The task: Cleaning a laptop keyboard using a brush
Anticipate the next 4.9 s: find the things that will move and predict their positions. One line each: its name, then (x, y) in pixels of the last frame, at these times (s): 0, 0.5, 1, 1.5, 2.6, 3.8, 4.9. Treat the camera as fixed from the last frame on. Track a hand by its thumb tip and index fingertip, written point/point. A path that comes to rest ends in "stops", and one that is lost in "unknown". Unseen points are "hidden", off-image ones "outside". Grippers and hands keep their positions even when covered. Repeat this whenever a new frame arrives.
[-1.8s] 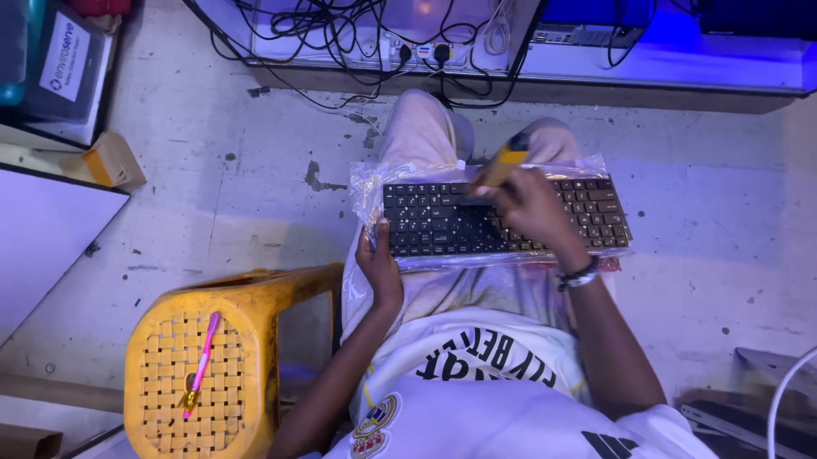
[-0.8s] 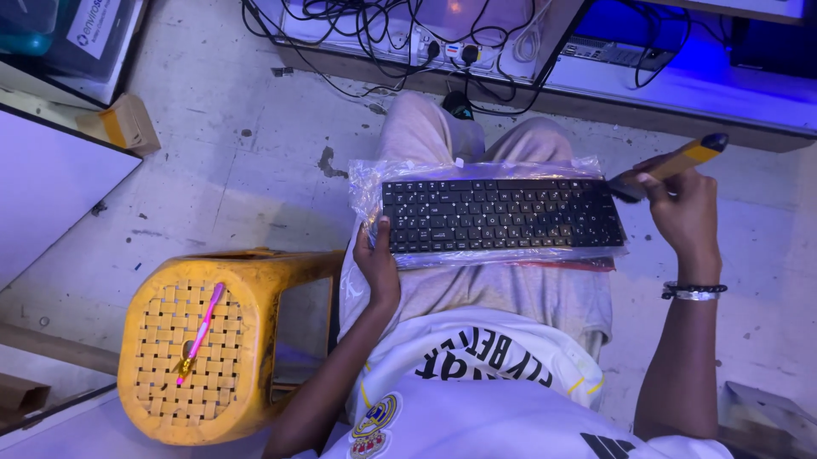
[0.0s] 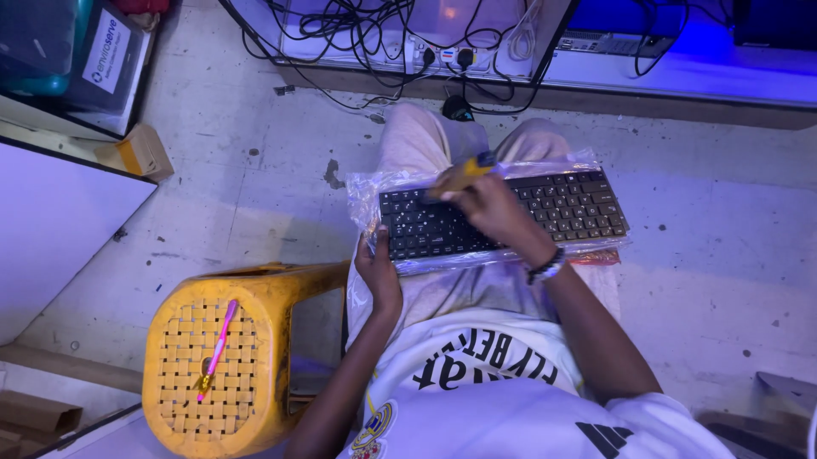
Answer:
yellow-handled paintbrush: (458, 179) (692, 185) (522, 215) (543, 171) (418, 190) (484, 189) (467, 194)
black keyboard on clear plastic wrap: (503, 214) (525, 219) (564, 234) (555, 230) (496, 214) (553, 230) (534, 221)
left hand: (387, 227)/(384, 224) (407, 217)/(402, 207) (454, 209)/(448, 208) (443, 210)/(439, 217) (383, 227)/(379, 222) (433, 209)/(433, 211) (418, 215)/(416, 222)
right hand: (439, 198)/(436, 188) (678, 200)/(665, 191) (507, 239)/(512, 242) (522, 163)/(508, 171) (389, 219)/(394, 220) (445, 198)/(453, 196) (427, 189)/(433, 184)

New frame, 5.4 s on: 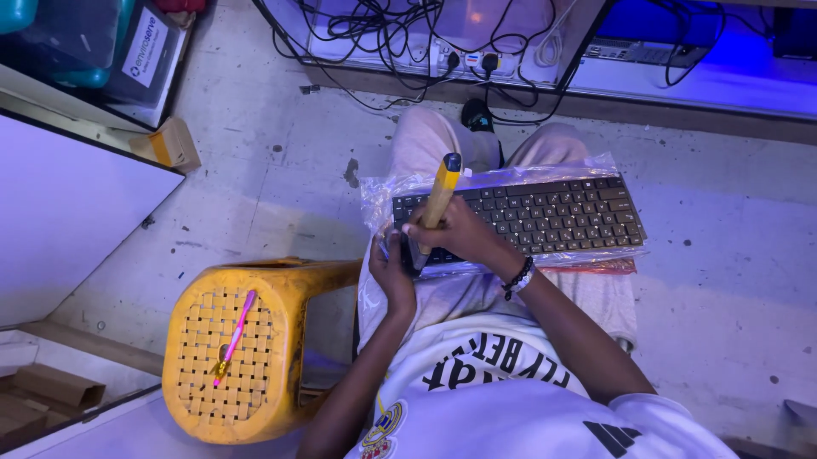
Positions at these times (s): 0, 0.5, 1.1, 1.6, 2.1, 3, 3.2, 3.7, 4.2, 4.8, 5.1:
yellow-handled paintbrush: (433, 213) (440, 207) (469, 204) (539, 200) (535, 219) (474, 211) (468, 196) (468, 195) (502, 217) (562, 203) (550, 203)
black keyboard on clear plastic wrap: (516, 221) (506, 218) (532, 223) (579, 240) (588, 247) (536, 226) (525, 222) (524, 221) (563, 233) (587, 245) (578, 242)
left hand: (400, 229)/(398, 228) (390, 235)/(387, 229) (421, 224)/(411, 220) (474, 217)/(461, 215) (474, 220)/(461, 220) (429, 225)/(416, 223) (419, 227)/(403, 222) (418, 227)/(402, 220) (454, 219)/(442, 216) (482, 217)/(469, 212) (474, 219)/(459, 214)
right hand: (406, 230)/(412, 233) (411, 201)/(411, 199) (442, 225)/(443, 222) (503, 180)/(509, 176) (499, 236)/(501, 228) (450, 233)/(452, 225) (434, 203)/(440, 205) (436, 187)/(439, 187) (473, 233)/(473, 230) (519, 192)/(525, 183) (510, 193)/(518, 192)

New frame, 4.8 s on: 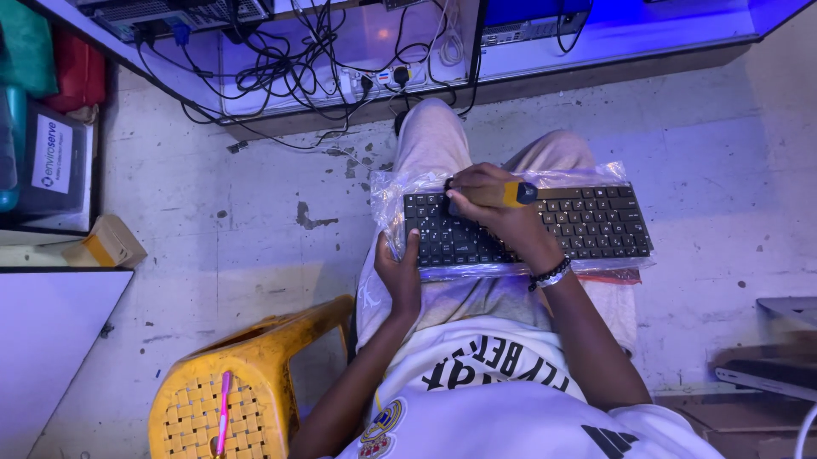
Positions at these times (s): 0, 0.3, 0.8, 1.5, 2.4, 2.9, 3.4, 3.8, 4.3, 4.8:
yellow-handled paintbrush: (489, 195) (478, 199) (443, 200) (436, 218) (533, 188) (511, 202) (474, 200) (455, 183) (453, 188) (465, 181)
black keyboard on clear plastic wrap: (526, 226) (518, 225) (486, 221) (475, 219) (537, 227) (520, 225) (486, 221) (464, 220) (453, 221) (460, 219)
left hand: (424, 228)/(411, 227) (418, 232)/(403, 232) (382, 251)/(370, 251) (377, 251)/(359, 250) (433, 227)/(420, 226) (415, 234)/(402, 237) (386, 247)/(371, 251) (369, 257)/(352, 256) (359, 262)/(343, 263) (364, 259)/(348, 258)
right hand: (447, 197)/(450, 187) (439, 200)/(447, 198) (409, 217)/(412, 211) (421, 247)/(417, 245) (489, 187)/(494, 181) (489, 233)/(483, 223) (458, 229)/(457, 228) (419, 196)/(424, 190) (432, 220)/(432, 211) (443, 208)/(446, 211)

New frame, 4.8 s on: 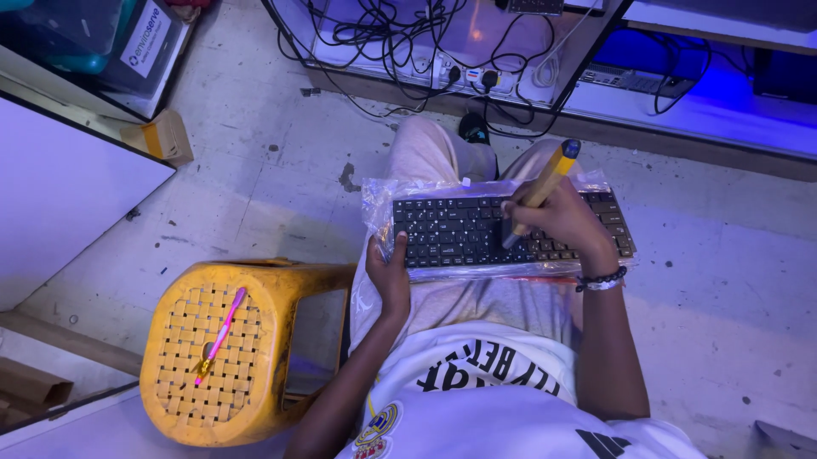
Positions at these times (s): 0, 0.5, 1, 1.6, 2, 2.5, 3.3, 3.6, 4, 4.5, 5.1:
yellow-handled paintbrush: (537, 194) (593, 197) (663, 237) (652, 236) (606, 205) (559, 184) (582, 182) (628, 204) (668, 247) (675, 250) (625, 186)
black keyboard on clear plastic wrap: (512, 229) (547, 241) (585, 261) (574, 256) (546, 239) (511, 229) (519, 230) (545, 238) (575, 255) (574, 257) (532, 233)
left hand: (408, 233)/(392, 227) (443, 225)/(429, 219) (485, 226)/(469, 220) (475, 226)/(460, 221) (438, 227)/(425, 223) (407, 234)/(391, 229) (417, 229)/(400, 224) (444, 225)/(428, 221) (473, 225)/(459, 221) (473, 227)/(458, 220) (426, 230)/(411, 225)
right hand: (506, 212)/(507, 215) (556, 192)/(560, 189) (613, 226)/(614, 226) (599, 236)/(599, 232) (565, 198)/(567, 192) (521, 195)/(521, 191) (548, 183)/(547, 176) (582, 210)/(581, 200) (621, 247)/(618, 251) (635, 255)/(629, 247) (594, 184)/(590, 172)

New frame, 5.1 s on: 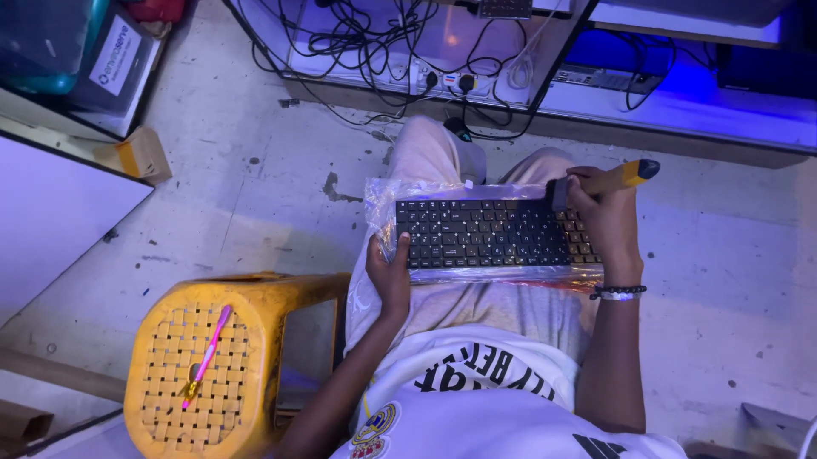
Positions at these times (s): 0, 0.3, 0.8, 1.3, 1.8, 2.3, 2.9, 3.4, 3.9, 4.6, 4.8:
yellow-handled paintbrush: (599, 184) (585, 199) (582, 169) (618, 183) (675, 252) (724, 257) (705, 237) (668, 203) (630, 187) (627, 220) (641, 234)
black keyboard on clear plastic wrap: (513, 233) (492, 231) (485, 228) (501, 231) (540, 247) (561, 255) (532, 245) (503, 234) (488, 231) (507, 235) (519, 239)
left hand: (409, 236)/(394, 231) (392, 240)/(376, 236) (386, 241)/(370, 237) (393, 235)/(384, 229) (433, 227)/(424, 219) (455, 225)/(445, 215) (425, 230)/(402, 219) (396, 237)/(386, 229) (381, 243)/(374, 238) (397, 236)/(387, 230) (410, 233)/(395, 227)
right hand: (570, 182)/(566, 171) (560, 219)/(553, 209) (550, 174)/(547, 163) (587, 190)/(579, 183) (645, 262)/(629, 254) (682, 251)/(667, 242) (665, 236)/(652, 227) (640, 202)/(626, 191) (600, 183)/(589, 179) (608, 213)/(610, 229) (621, 227)/(620, 242)

